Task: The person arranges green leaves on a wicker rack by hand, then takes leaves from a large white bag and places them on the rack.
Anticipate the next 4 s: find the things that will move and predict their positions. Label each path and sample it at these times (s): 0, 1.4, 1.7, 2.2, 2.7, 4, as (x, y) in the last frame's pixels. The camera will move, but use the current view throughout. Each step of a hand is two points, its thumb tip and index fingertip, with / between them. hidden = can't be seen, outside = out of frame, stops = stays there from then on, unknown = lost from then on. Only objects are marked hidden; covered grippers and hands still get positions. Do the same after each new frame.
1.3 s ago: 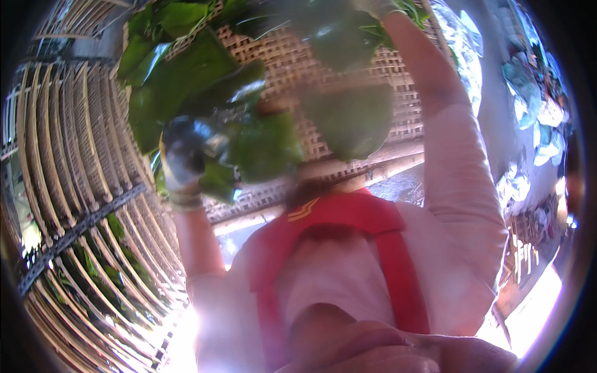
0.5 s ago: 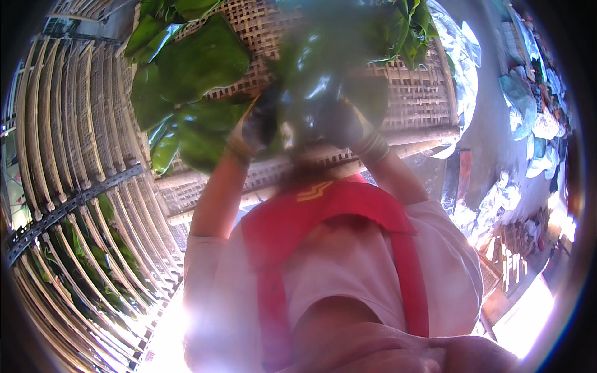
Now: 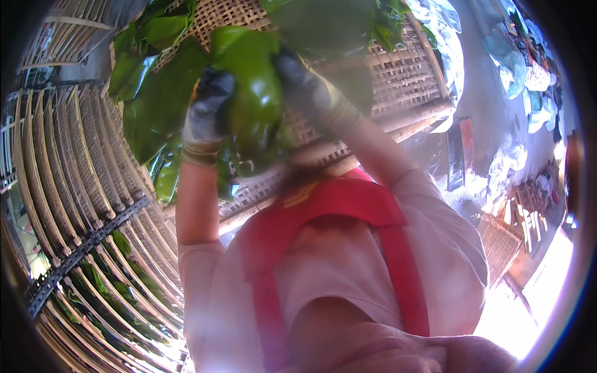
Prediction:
large green leaf: (250, 93) (247, 66) (250, 71) stops
large green leaf: hidden hidden (305, 97) (331, 102) (360, 106) (339, 114)
large green leaf: hidden hidden hidden hidden (373, 4) (333, 15)
left hand: (237, 96)/(237, 79) (280, 81)/(293, 61) (300, 106)/(299, 85) (385, 83)/(386, 73) (360, 53)/(356, 38) (369, 33)/(367, 26)
right hand: (290, 73)/(272, 55) (338, 60)/(332, 40) (342, 110)/(345, 82) (425, 77)/(417, 62) (395, 7)/outside (432, 48)/(432, 35)

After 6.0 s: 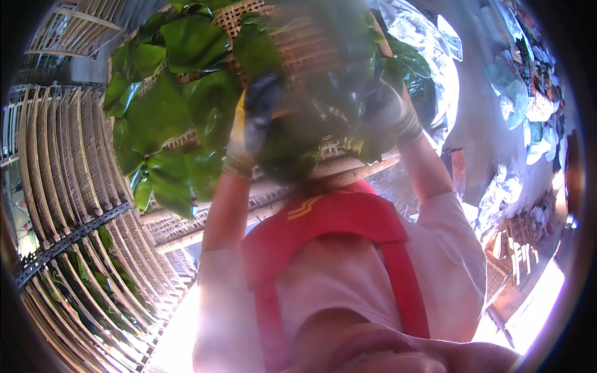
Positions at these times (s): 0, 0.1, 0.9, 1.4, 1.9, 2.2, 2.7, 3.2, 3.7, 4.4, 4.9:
large green leaf: (334, 107) (334, 105) (304, 104) (304, 104) hidden hidden hidden hidden hidden hidden hidden
large green leaf: hidden hidden (265, 44) (269, 50) (247, 83) (273, 102) (250, 73) stops
large green leaf: hidden hidden hidden hidden hidden hidden hidden (347, 27) (344, 9) (283, 74) (319, 48)
left hand: (271, 99)/(276, 79) (275, 102)/(281, 81) (262, 104)/(241, 82) (259, 84)/(247, 68) (223, 113)/(216, 100) (223, 138)/(239, 122) (264, 131)/(268, 118) (270, 119)/(273, 103) (300, 50)/(287, 27) (267, 38)/(275, 29) (293, 24)/(287, 18)
right hand: (357, 97)/(340, 76) (355, 93)/(343, 71) (282, 73)/(266, 61) (257, 39)/(247, 24) (290, 63)/(284, 51) (283, 65)/(263, 56) (268, 41)/(253, 25) (358, 28)/(355, 16) outside (335, 50)/(308, 38) (352, 20)/(350, 14)

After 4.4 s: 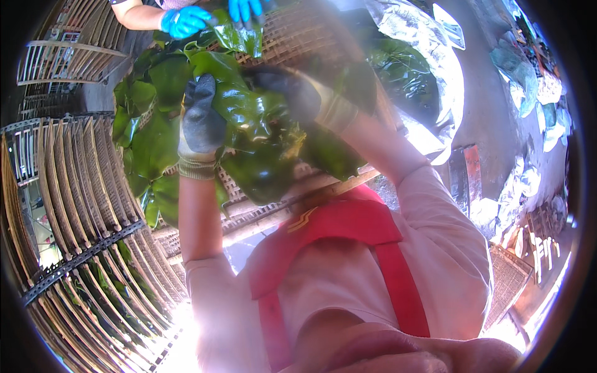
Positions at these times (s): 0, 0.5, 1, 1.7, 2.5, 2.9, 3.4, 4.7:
woven wicker tray: (252, 103) (252, 103) (252, 103) (252, 103) (246, 103) (255, 97) (249, 91) (241, 95)
large green leaf: (244, 104) (294, 65) (306, 68) (322, 102) (299, 59) hidden hidden hidden
left hand: (212, 81)/(221, 69) (258, 48)/(253, 43) (269, 66)/(266, 56) (301, 115)/(305, 98) (250, 229)/(252, 216) (247, 233)/(246, 221) (232, 220)/(230, 219) (238, 212)/(237, 216)
right hand: (277, 77)/(256, 68) (320, 31)/(318, 24) (330, 36)/(321, 22) (354, 102)/(335, 80) (385, 124)/(376, 120) (392, 139)/(398, 114) (402, 119)/(400, 103) (399, 122)/(392, 110)

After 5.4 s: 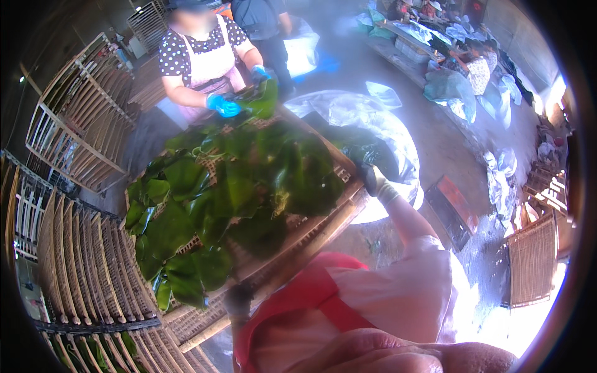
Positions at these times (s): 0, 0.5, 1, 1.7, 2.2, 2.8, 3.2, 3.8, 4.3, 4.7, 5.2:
woven wicker tray: (243, 191) (243, 196) (226, 206) (201, 204) (101, 237) (34, 229) (21, 221) (30, 258) hidden hidden hidden
woven wicker tray: (47, 252) (47, 252) (47, 252) (47, 252) (47, 252) (47, 252) (47, 252) (47, 252) (47, 252) (59, 265) (60, 262)
left hand: (249, 292)/(247, 294) (244, 283)/(243, 290) (242, 283)/(242, 289) (240, 287)/(242, 287) (137, 317)/(137, 312) (31, 287)/(36, 281) unknown
right hand: (356, 164)/(351, 160) (361, 167)/(356, 161) (359, 161)/(353, 156) (372, 140)/(358, 141) (348, 126)/(335, 114) (179, 155)/(164, 124) (55, 217)/(30, 196) unknown

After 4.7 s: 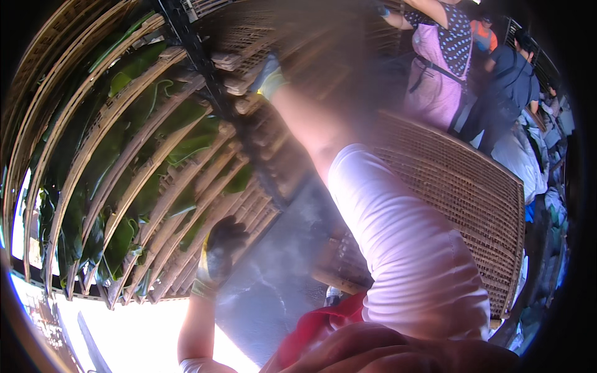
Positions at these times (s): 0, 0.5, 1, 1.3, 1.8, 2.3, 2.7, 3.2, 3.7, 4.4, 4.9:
woven wicker tray: (280, 33) (278, 34) (311, 38) (416, 103) (469, 224) (440, 228) (459, 240) (490, 255) (516, 261) stops
large white bag: (508, 287) (508, 287) (508, 287) (508, 287) (508, 287) (508, 287) (508, 287) (508, 287) (508, 287) (489, 284) (489, 289)
left hand: (238, 241)/(237, 222) (250, 129)/(246, 109) (227, 133)/(238, 124) (240, 108)/(269, 104) (401, 286)/(396, 262) (402, 295)/(400, 279) (409, 272)/(406, 261) (458, 332)/(458, 323) (496, 323)/(492, 329) (502, 267)/(501, 263) (487, 247)/(486, 241)
right hand: (269, 46)/(247, 55) (248, 42)/(244, 49) (315, 75)/(309, 74) (490, 184)/(480, 179) (528, 278)/(524, 273) (498, 271)/(500, 265) (459, 306)/(467, 296) (479, 345)/(483, 338) (497, 329)/(500, 325) (492, 292)/(492, 289) (501, 282)/(503, 278)

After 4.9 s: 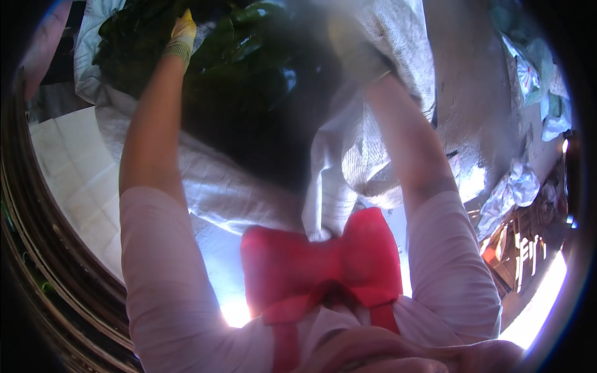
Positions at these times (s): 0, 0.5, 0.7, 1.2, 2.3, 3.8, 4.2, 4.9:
large white bag: (266, 98) (250, 89) (249, 96) (257, 105) stops
bunch of green leaves: hidden hidden hidden (254, 62) (263, 41) hidden hidden hidden
left hand: (196, 20)/(188, 12) (251, 75)/(261, 70) (336, 102)/(340, 86) (175, 62)/(189, 59) (221, 40)/(242, 38) unknown
right hand: (318, 24)/(316, 6) (334, 94)/(350, 57) (357, 59)/(369, 27) (317, 60)/(318, 46) (320, 37)/(305, 26) unknown

